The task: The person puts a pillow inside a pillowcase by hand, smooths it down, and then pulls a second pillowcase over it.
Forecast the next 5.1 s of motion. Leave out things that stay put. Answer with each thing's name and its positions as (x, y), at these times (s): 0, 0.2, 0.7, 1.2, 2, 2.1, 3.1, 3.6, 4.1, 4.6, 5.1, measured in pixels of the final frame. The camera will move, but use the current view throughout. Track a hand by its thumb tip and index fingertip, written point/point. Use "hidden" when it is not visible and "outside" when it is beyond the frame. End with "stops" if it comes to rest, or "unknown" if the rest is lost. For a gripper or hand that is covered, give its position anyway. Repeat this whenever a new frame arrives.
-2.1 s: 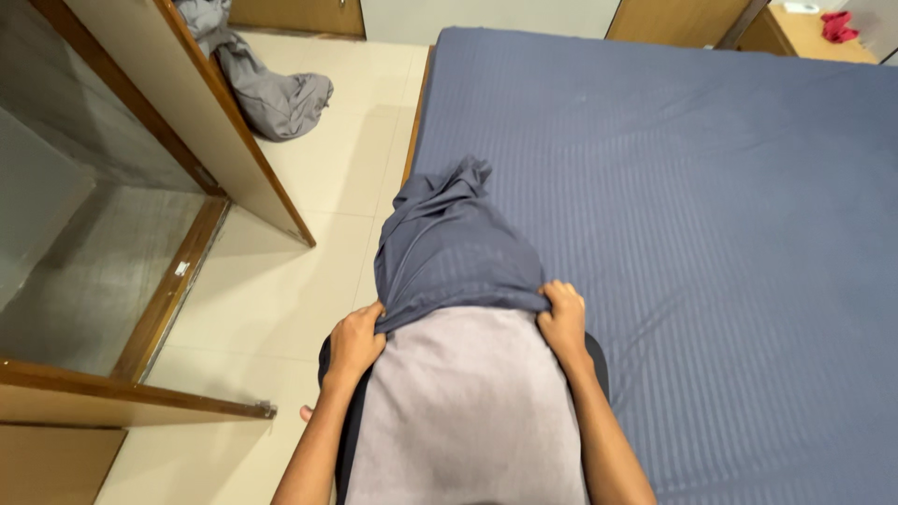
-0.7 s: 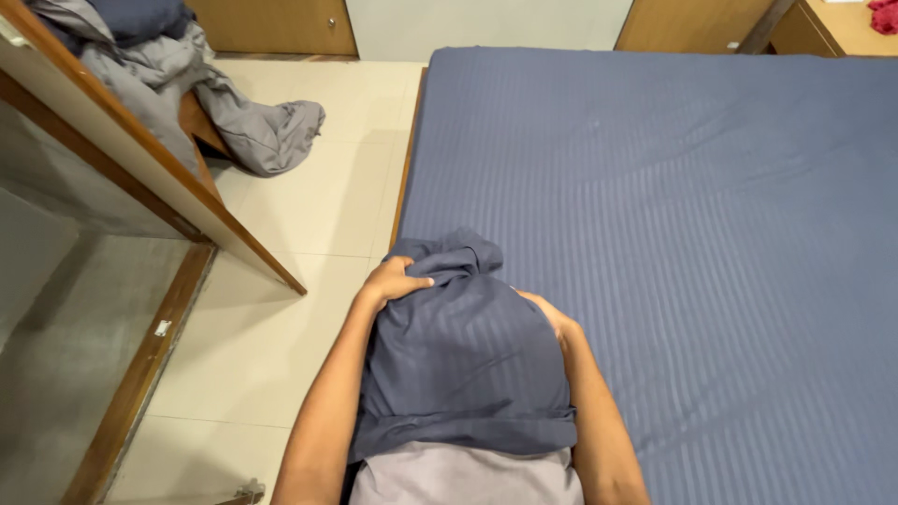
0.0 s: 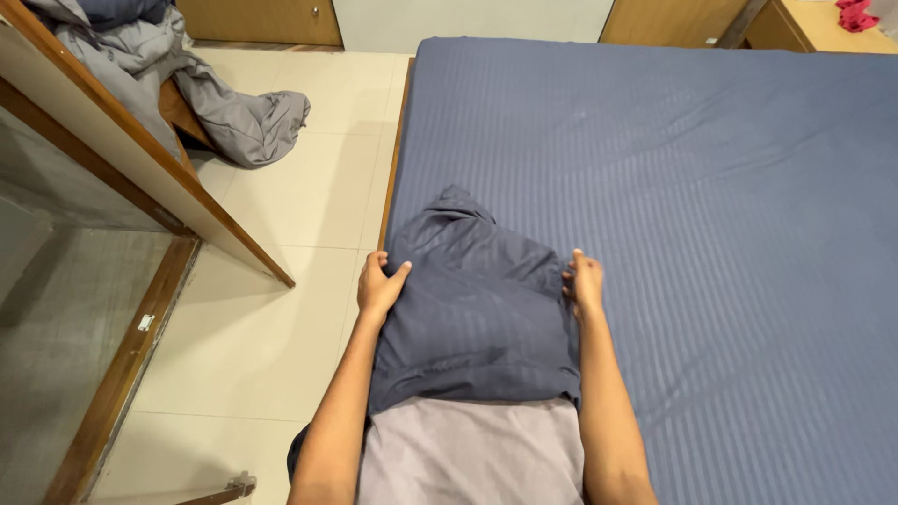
dark blue striped pillowcase: (477, 311) (472, 316) (484, 292) (477, 293) (473, 320) (469, 319) (480, 310) (478, 312) (479, 329) (464, 337) (468, 334)
light grey pillow: (473, 449) (469, 453) (470, 435) (469, 457) outside outside (473, 493) (474, 497) outside outside outside
left hand: (406, 266)/(383, 254) (420, 245)/(388, 232) (412, 207)/(396, 194) (417, 336)/(410, 310) (395, 368)/(396, 366) (397, 365)/(397, 363) (389, 341)/(384, 334) (379, 351)/(381, 352) (387, 362)/(380, 353) (404, 371)/(397, 376) (413, 369)/(403, 358)
right hand: (578, 251)/(569, 260) (567, 248)/(557, 263) (581, 233)/(598, 214) (497, 324)/(495, 302) (534, 364)/(542, 358) (533, 360)/(540, 356) (559, 348)/(561, 338) (567, 350)/(567, 349) (560, 386)/(567, 368) (512, 393)/(515, 391) (534, 367)/(536, 352)

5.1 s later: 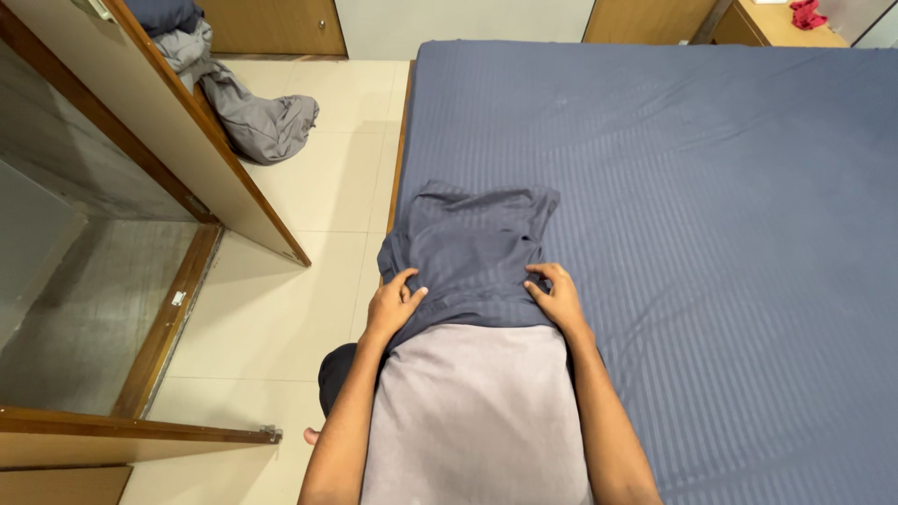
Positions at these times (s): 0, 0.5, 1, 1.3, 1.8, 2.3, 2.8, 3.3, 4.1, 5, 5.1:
left hand: (424, 290)/(415, 282) (422, 289)/(421, 290) (389, 274)/(382, 265) (394, 272)/(394, 279) (392, 296)/(389, 305) (421, 286)/(419, 273) (431, 289)/(427, 281) (410, 280)/(402, 273) (389, 296)/(386, 301) (410, 289)/(412, 284) (401, 300)/(407, 298)
right hand: (524, 282)/(526, 271) (540, 277)/(540, 284) (544, 289)/(546, 290) (550, 293)/(552, 293) (540, 289)/(538, 283) (538, 291)/(538, 278) (521, 284)/(519, 275) (542, 277)/(545, 273) (541, 283)/(540, 287) (538, 276)/(540, 279) (542, 288)/(544, 290)

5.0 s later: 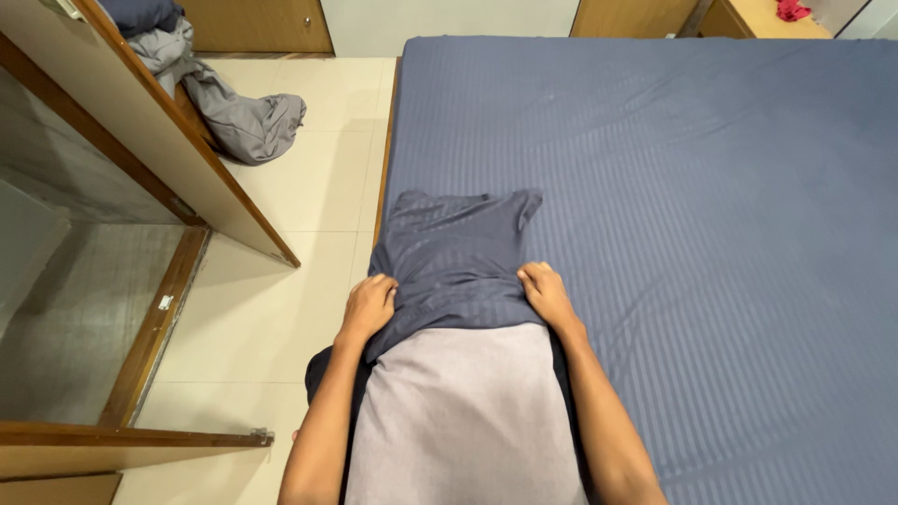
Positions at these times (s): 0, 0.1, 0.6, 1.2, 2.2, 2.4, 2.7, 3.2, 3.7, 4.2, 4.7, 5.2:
dark blue striped pillowcase: (453, 264) (451, 274) (446, 269) (445, 267) (443, 262) (428, 259) (424, 258) (431, 258) (435, 266) (437, 269) (432, 269) (438, 275)
light grey pillow: (460, 411) (461, 413) (468, 407) (472, 398) (460, 400) (449, 393) (450, 379) (435, 375) (437, 387) (439, 391) (444, 392) (448, 399)
left hand: (391, 290)/(393, 285) (381, 302)/(388, 299) (457, 250)/(445, 221) (471, 247)/(465, 229) (432, 278)/(426, 276) (422, 277)/(415, 278) (365, 259)/(356, 255) (361, 284)/(360, 286) (354, 266)/(366, 266) (368, 261)/(364, 256) (371, 262)/(369, 256) (372, 273)/(369, 281)
right hand: (519, 275)/(522, 278) (524, 287)/(526, 288) (520, 282)/(523, 263) (516, 280)/(523, 284) (484, 277)/(487, 278) (478, 284)/(486, 288) (436, 221)/(439, 209) (423, 224)/(428, 223) (391, 248)/(392, 236) (419, 260)/(419, 245) (486, 237)/(494, 243) (514, 252)/(520, 253)

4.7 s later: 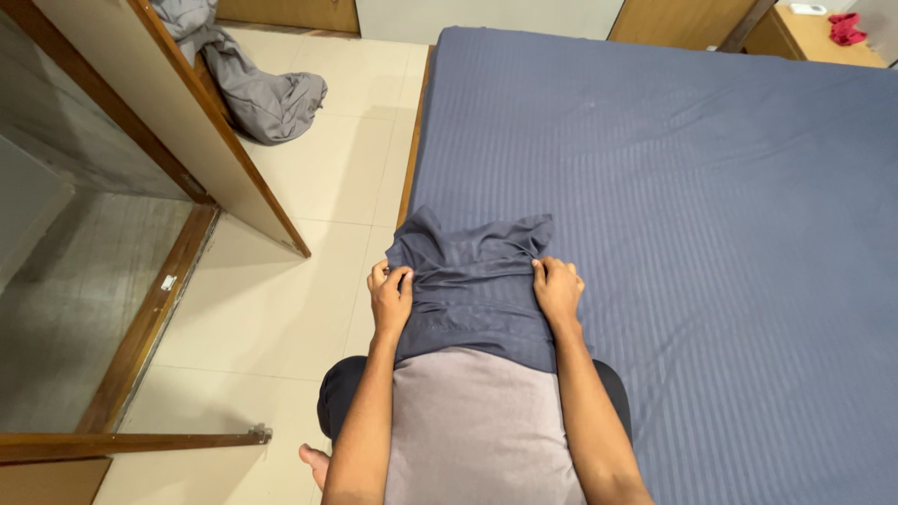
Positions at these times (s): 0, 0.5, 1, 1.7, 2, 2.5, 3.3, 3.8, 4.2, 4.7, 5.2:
dark blue striped pillowcase: (474, 290) (479, 296) (484, 298) (490, 297) (492, 291) (487, 285) (485, 284) (482, 278) (539, 212) (567, 253) (536, 264)
light grey pillow: (478, 424) (481, 431) (485, 437) (493, 423) (495, 411) (497, 411) (478, 417) (464, 408) (528, 384) (572, 407) (559, 420)
left hand: (411, 277)/(410, 270) (411, 289)/(406, 296) (415, 290)/(394, 270) (505, 267)/(505, 249) (512, 256)/(507, 239) (532, 269)/(528, 242) (444, 278)/(421, 252) (423, 269)/(419, 255) (545, 282)/(563, 249) (485, 299)/(478, 277) (482, 324)/(477, 309)
right hand: (536, 262)/(541, 269) (562, 280)/(567, 281) (565, 300)/(573, 291) (563, 291)/(570, 278) (573, 293)/(574, 288) (559, 305)/(565, 292) (556, 305)/(554, 300) (524, 308)/(538, 297) (583, 294)/(578, 288) (612, 305)/(630, 276) (608, 313)/(612, 311)

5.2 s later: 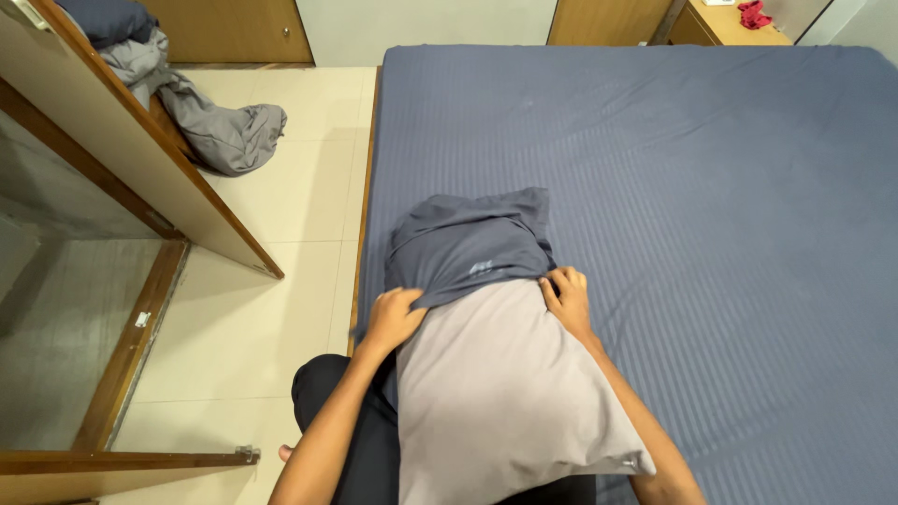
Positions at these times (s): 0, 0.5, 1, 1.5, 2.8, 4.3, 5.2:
dark blue striped pillowcase: (470, 245) (440, 238) (429, 270) (432, 275) (421, 279) stops
light grey pillow: (505, 386) (458, 376) (445, 416) (444, 423) (433, 417) (423, 410) (432, 413)
left hand: (425, 305)/(420, 293) (388, 258)/(384, 257) (389, 345)/(394, 326) (369, 339)/(378, 315) (345, 279)/(338, 282) (339, 290)/(343, 294) (342, 278)/(331, 262)
right hand: (541, 283)/(545, 281) (504, 291)/(509, 282) (490, 314)/(479, 300) (486, 339)/(474, 325) (398, 282)/(398, 262) (381, 262)/(385, 259) (471, 263)/(475, 263)

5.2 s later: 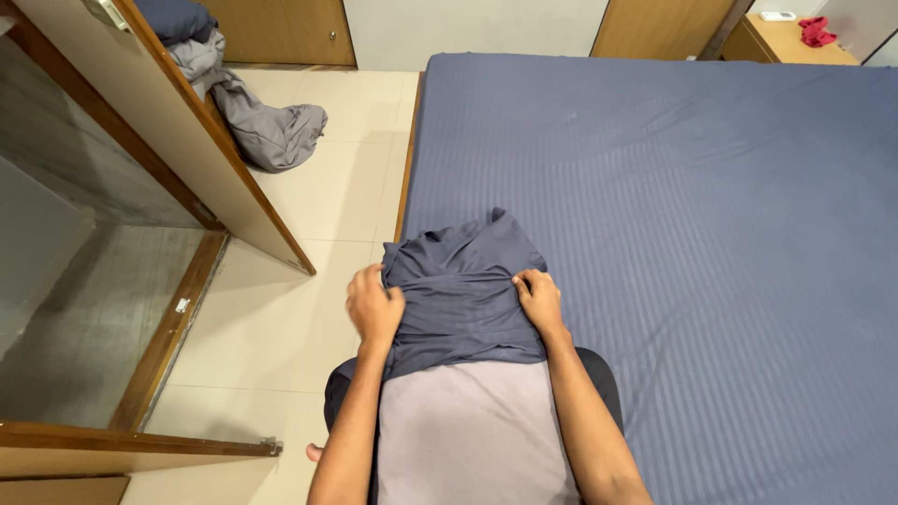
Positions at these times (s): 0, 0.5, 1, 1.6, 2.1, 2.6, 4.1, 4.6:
light grey pillow: (469, 431) (483, 427) (490, 429) (486, 426) (474, 425) (480, 426) (460, 429) (455, 429)
left hand: (387, 287)/(377, 269) (486, 278)/(477, 250) (465, 261)/(459, 261) (467, 283)/(462, 277) (385, 265)/(378, 265) (379, 271)/(376, 268) (398, 285)/(383, 267) (397, 289)/(384, 265)
right hand: (516, 280)/(520, 280) (541, 299)/(547, 287) (549, 333)/(549, 318) (533, 309)/(534, 311) (528, 309)/(534, 296) (530, 305)/(534, 293) (417, 294)/(423, 280) (404, 297)/(404, 283)

